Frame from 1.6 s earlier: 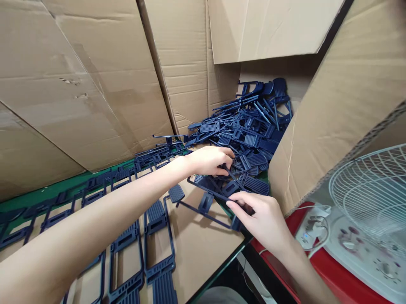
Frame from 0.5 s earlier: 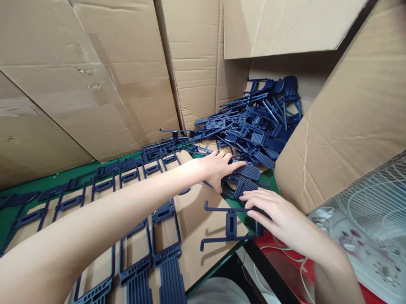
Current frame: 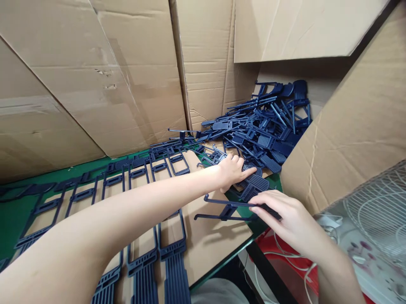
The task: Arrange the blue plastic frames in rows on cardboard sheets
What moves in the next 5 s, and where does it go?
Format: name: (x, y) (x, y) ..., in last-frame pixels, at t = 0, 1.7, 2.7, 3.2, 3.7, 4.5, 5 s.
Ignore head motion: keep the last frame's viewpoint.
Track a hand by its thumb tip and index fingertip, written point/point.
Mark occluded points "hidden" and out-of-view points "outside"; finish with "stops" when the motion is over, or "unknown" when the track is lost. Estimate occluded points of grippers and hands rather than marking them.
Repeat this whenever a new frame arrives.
blue plastic frame with ribbed paddle: (241, 210) hidden (215, 225) (196, 225) (198, 224) (192, 228) (171, 243)
blue plastic frame with ribbed paddle: (238, 174) (118, 129) (74, 174) (67, 177) stops
left hand: (222, 189)/(256, 168) (100, 147)/(118, 122) (84, 172)/(89, 148) (169, 257)/(184, 234) (178, 253)/(189, 232) (80, 272)/(107, 232) unknown

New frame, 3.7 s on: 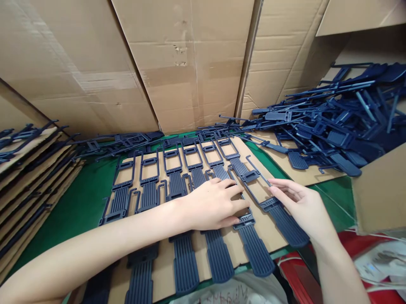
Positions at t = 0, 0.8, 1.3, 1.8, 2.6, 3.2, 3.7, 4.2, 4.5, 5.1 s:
blue plastic frame with ribbed paddle: (267, 200) (264, 202) (239, 210) stops
blue plastic frame with ribbed paddle: hidden hidden hidden hidden (209, 135) (209, 135) (210, 136) (205, 135) (208, 130) (204, 118)
left hand: (240, 222)/(248, 207) (178, 210)/(197, 184) unknown
right hand: (271, 189)/(268, 183) (278, 188)/(274, 183) (314, 194)/(313, 187) unknown

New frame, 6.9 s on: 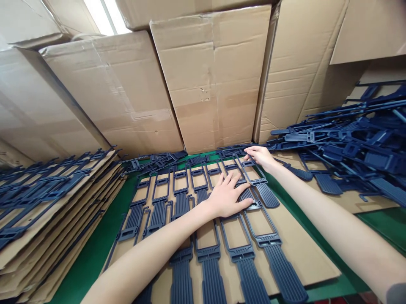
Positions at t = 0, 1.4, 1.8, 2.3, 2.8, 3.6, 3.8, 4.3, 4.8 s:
left hand: (254, 201)/(250, 185) (235, 176)/(246, 177) (243, 173)/(243, 175) (237, 167)/(235, 171) (236, 176)/(241, 179) (253, 204)/(252, 196) (254, 193)/(251, 179) (249, 188)/(248, 175) (247, 188)/(251, 179)

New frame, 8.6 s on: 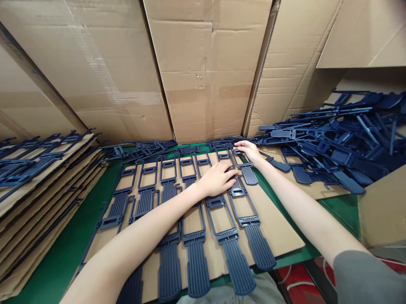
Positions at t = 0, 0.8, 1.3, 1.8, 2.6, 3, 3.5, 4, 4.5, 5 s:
blue plastic frame with ribbed paddle: (268, 158) (268, 158) (268, 158) (268, 158) (267, 159) (265, 167) (268, 164) (258, 178) (271, 170) (274, 190)
right hand: (236, 148)/(237, 145) (234, 149)/(237, 144) (234, 149)/(238, 143) (233, 150)/(236, 143) (253, 158)/(258, 153) (260, 162)/(265, 158) (258, 156)/(258, 149) (245, 165)/(246, 162) (258, 148)/(255, 151) (253, 169)/(262, 174)

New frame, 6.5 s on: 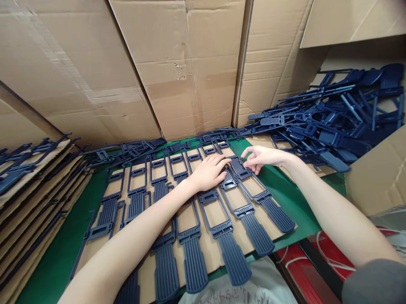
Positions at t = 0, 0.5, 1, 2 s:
left hand: (226, 172)/(231, 162) (219, 173)/(230, 164) (219, 173)/(229, 170) (240, 187)/(241, 173)

